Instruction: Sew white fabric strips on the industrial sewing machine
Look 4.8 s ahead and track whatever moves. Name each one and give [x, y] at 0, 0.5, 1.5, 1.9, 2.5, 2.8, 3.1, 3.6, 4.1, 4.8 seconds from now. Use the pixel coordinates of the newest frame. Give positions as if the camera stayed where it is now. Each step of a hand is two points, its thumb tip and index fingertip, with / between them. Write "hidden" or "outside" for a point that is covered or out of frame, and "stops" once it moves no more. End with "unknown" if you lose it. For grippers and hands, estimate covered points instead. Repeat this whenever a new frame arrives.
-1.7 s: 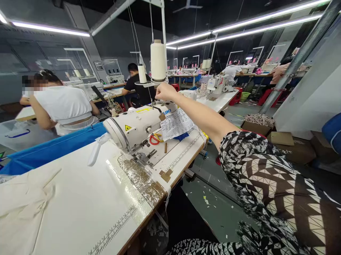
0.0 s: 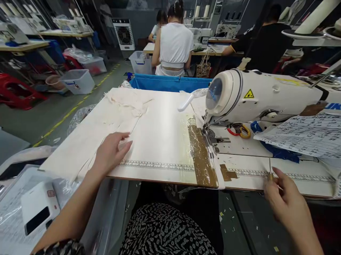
wooden-handled awl: [271, 174] [237, 186] [217, 172] [204, 166] [168, 129] [200, 166] [280, 240] [264, 226] [245, 219] outside
white fabric piece: [120, 127] [122, 129] [117, 106] [125, 69] hidden [134, 67] [196, 186] [221, 176] [214, 172] [230, 177]
left hand: [131, 143]/[130, 137] [125, 132]/[126, 133] [107, 63]/[109, 69] [108, 27]/[113, 31] unknown
right hand: [265, 179]/[266, 163] [232, 191]/[228, 182] [213, 172]/[209, 165] [200, 170]/[191, 170] [153, 138]/[140, 138] [187, 184]/[172, 178] outside/[227, 233] [254, 228]/[234, 219] [239, 217]/[223, 213] outside

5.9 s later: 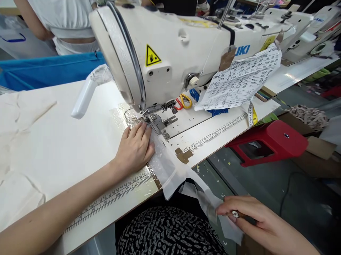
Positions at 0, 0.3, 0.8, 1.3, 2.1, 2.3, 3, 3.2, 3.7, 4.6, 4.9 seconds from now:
wooden-handled awl: [235, 214] [232, 212] [227, 206] [215, 195] [193, 172] [190, 169] [186, 169] [184, 166] [184, 176] [194, 185] [164, 196]
white fabric piece: [173, 171] [171, 169] [168, 162] [168, 156] [170, 153] [170, 152] [165, 166] [163, 164] [163, 160] [176, 179] [147, 164]
left hand: [153, 142]/[152, 128] [152, 139]/[150, 127] [153, 142]/[153, 131] [153, 143]/[153, 131] [154, 143]/[155, 132] [153, 141]/[154, 130] [148, 139]/[151, 129] [147, 136]/[150, 127] [150, 142]/[155, 132] [149, 137]/[152, 129] [148, 129]/[148, 129]
right hand: [231, 213]/[216, 215] [228, 212]/[212, 213] [223, 205]/[208, 206] [210, 194]/[197, 195] [190, 175]/[178, 172] [186, 172]/[174, 168] [179, 173]/[173, 171] [177, 169]/[170, 168] [178, 177]/[169, 178] [186, 188]/[171, 181] [160, 206]/[136, 197]

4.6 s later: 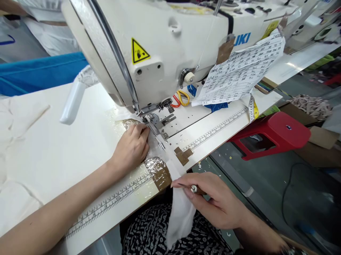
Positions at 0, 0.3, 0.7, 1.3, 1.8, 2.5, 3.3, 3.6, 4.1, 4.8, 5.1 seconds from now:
wooden-handled awl: [194, 188] [161, 204] [171, 156] [165, 157] [164, 139] [161, 135] [176, 167] [195, 191] [198, 189] [191, 176] [188, 169]
white fabric piece: [176, 181] [145, 167] [157, 148] [153, 159] [159, 148] [157, 153] [169, 159] [176, 165] [179, 170] [174, 187] [173, 175]
left hand: [146, 138]/[149, 129] [145, 130]/[146, 129] [146, 129]/[145, 129] [145, 129]/[146, 127] [144, 128]/[145, 129] [144, 126]/[142, 129] [144, 135]/[152, 133] [147, 138]/[152, 132] [146, 141]/[153, 132] [142, 142]/[150, 132] [145, 137]/[151, 130]
right hand: [186, 191]/[170, 185] [156, 218]/[130, 207] [172, 160]/[166, 152] [168, 160]/[158, 157] [168, 143]/[161, 137] [162, 143]/[156, 138] [181, 170]/[173, 171] [200, 192]/[188, 193] [198, 192]/[188, 193] [183, 184]/[179, 185] [184, 174]/[177, 173]

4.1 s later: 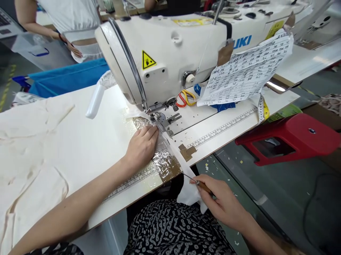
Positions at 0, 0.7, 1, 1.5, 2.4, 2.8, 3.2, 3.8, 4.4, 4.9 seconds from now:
wooden-handled awl: [199, 183] [193, 170] [190, 163] [185, 155] [173, 143] [168, 140] [150, 151] [165, 133] stops
white fabric piece: [182, 164] [176, 179] [176, 169] [172, 165] [165, 157] [160, 153] [152, 160] [153, 144] stops
left hand: [153, 137]/[159, 129] [149, 138]/[157, 128] [152, 133]/[157, 127] [148, 133]/[159, 128] [150, 135]/[159, 129] [150, 133]/[156, 127] [152, 129]/[156, 128] [149, 126]/[150, 127] stops
right hand: [199, 185]/[190, 185] [185, 176]/[181, 177] [186, 167]/[179, 167] [183, 159]/[177, 157] [173, 148]/[167, 147] [169, 145]/[164, 145] [156, 156]/[142, 151] [169, 141]/[164, 135] [167, 138]/[163, 135] [167, 138]/[164, 135]

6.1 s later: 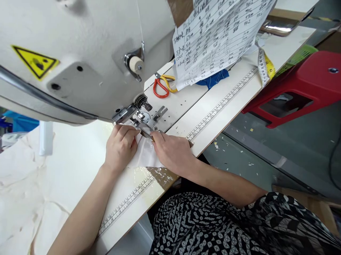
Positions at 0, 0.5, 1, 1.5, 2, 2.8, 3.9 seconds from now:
wooden-handled awl: [151, 137] [178, 167] [179, 164] [173, 158] [167, 156] [158, 146] [184, 152]
white fabric piece: [145, 153] [160, 164] [160, 162] [161, 162] [158, 156] [150, 147] [150, 144]
left hand: [132, 136]/[139, 133] [141, 144]/[146, 133] [142, 147]/[146, 132] [146, 148]/[144, 131] [148, 152]/[147, 135] [137, 143]/[139, 131] [149, 149]/[149, 135]
right hand: [157, 140]/[154, 137] [185, 170]/[178, 170] [182, 168]/[177, 166] [177, 161]/[172, 159] [171, 157]/[167, 156] [161, 151]/[159, 148] [185, 156]/[181, 154]

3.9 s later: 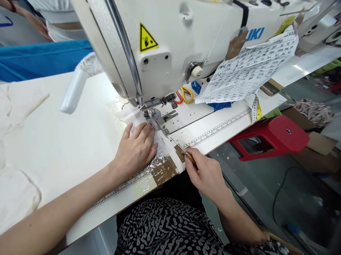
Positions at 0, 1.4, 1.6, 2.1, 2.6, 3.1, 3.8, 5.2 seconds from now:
wooden-handled awl: [187, 154] [184, 148] [173, 151] [154, 141] [152, 140] [148, 152] [147, 155] [44, 140]
white fabric piece: [155, 138] [128, 113] [127, 110] [125, 109] [125, 105] [119, 106] stops
white fabric piece: [15, 149] [15, 149] [15, 149] [15, 149] [15, 149] [15, 149] outside [14, 189]
left hand: [155, 142]/[156, 130] [152, 139]/[153, 126] [150, 136]/[149, 124] [147, 134]/[149, 125] [146, 132]/[147, 122] [106, 169]/[106, 162] outside [69, 196]/[81, 188]
right hand: [188, 157]/[183, 155] [184, 153]/[180, 144] [170, 153]/[164, 148] [154, 145]/[150, 140] [153, 145]/[150, 136] [152, 156]/[149, 145] [147, 160]/[149, 154] [53, 156]/[34, 159]

